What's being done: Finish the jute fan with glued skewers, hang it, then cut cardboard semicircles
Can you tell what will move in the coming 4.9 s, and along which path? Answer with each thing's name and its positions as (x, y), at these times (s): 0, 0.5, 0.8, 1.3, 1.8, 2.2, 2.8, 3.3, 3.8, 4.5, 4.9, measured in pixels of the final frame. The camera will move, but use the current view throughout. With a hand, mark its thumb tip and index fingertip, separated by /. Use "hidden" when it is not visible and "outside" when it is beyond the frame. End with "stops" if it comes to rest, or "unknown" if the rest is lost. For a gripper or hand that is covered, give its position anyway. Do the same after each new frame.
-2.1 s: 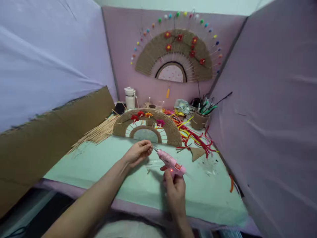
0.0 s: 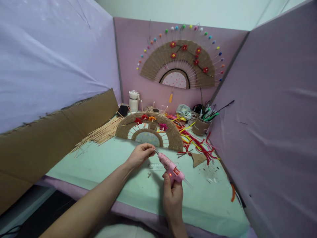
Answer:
pink hot glue gun: (171, 168) (174, 170) (197, 174) (204, 173) stops
short bead-tipped wooden skewer: (154, 150) (152, 149) (149, 147) (123, 105) (127, 105) (127, 106) (126, 108) (126, 107) (126, 108) stops
left hand: (157, 148)/(155, 150) (155, 146)/(153, 149) (152, 144)/(150, 147) (124, 105)/(121, 106) (127, 102)/(125, 103) (125, 102)/(125, 103) (126, 103)/(126, 104) (127, 103)/(126, 104) (127, 103)/(126, 104) (128, 107)/(128, 103) (127, 107)/(128, 104)
right hand: (166, 174)/(163, 172) (169, 176)/(165, 177) (190, 178)/(183, 176) (198, 176)/(190, 174) stops

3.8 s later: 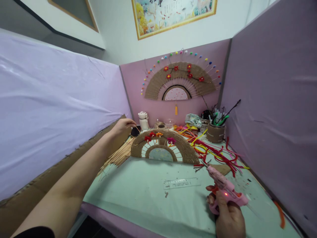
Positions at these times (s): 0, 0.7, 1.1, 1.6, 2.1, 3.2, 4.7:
left hand: (136, 125)/(136, 126) (137, 128)/(138, 125) (137, 128)/(138, 126) (137, 128)/(138, 125) (137, 128)/(137, 124) (128, 128)/(126, 124) (179, 170)/(181, 172)

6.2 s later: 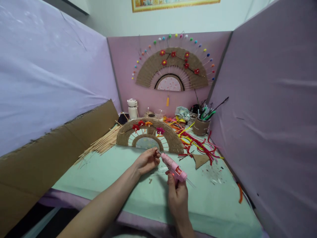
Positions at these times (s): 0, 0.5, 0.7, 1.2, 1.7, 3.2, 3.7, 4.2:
pink hot glue gun: (173, 167) (174, 168) (174, 168) (174, 167) (174, 168) (200, 173) (207, 173) (207, 173)
short bead-tipped wooden skewer: (158, 153) (158, 152) (158, 152) (158, 153) (158, 152) (139, 150) (116, 123) (117, 123)
left hand: (157, 148)/(157, 150) (158, 150)/(158, 151) (158, 149)/(158, 151) (158, 150)/(158, 151) (158, 150)/(158, 152) (138, 145)/(137, 148) (113, 119)/(112, 120) (116, 118)/(113, 119)
right hand: (170, 174)/(166, 172) (171, 174)/(168, 173) (171, 175)/(168, 173) (171, 175)/(168, 174) (171, 175)/(168, 173) (196, 178)/(187, 177) (201, 178)/(196, 178) (202, 178)/(195, 177)

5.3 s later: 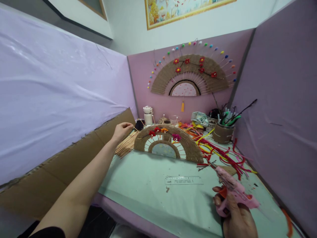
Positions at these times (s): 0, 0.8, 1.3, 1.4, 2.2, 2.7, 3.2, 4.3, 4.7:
left hand: (134, 126)/(134, 126) (128, 128)/(128, 126) (134, 129)/(133, 125) (134, 128)/(133, 126) (135, 127)/(134, 126) (134, 127)/(134, 126) (134, 127)/(134, 126) (133, 130)/(128, 124) (166, 159)/(166, 156)

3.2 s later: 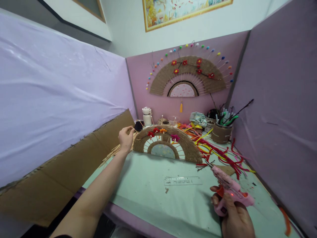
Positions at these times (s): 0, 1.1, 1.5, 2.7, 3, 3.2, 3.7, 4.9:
pink hot glue gun: (230, 186) (230, 185) (230, 185) (231, 185) (213, 179) (194, 180) (190, 180) (190, 180)
short bead-tipped wooden skewer: hidden hidden hidden (173, 166) (171, 158) stops
left hand: (133, 128)/(133, 127) (132, 131)/(127, 125) (165, 160)/(165, 157) (175, 164)/(175, 165) (172, 159)/(171, 158) (168, 157)/(166, 155) (168, 158)/(167, 159) (168, 159)/(167, 157)
right hand: (224, 192)/(215, 191) (224, 191)/(215, 191) (226, 190)/(216, 189) (227, 192)/(216, 189) (210, 185)/(200, 185) (191, 186)/(185, 186) (187, 188)/(182, 185) (187, 189)/(182, 185)

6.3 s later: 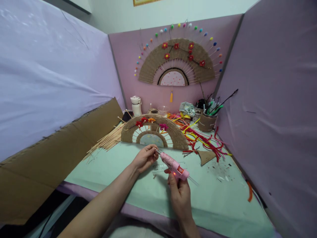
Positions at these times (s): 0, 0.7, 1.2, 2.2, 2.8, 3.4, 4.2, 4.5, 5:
short bead-tipped wooden skewer: (157, 149) (156, 150) (156, 151) (155, 151) (156, 151) (143, 148) (114, 130) stops
left hand: (156, 148)/(156, 148) (156, 147)/(156, 149) (156, 148)/(157, 150) (156, 148)/(157, 151) (156, 148)/(157, 151) (143, 143)/(143, 145) (113, 124)/(112, 125) stops

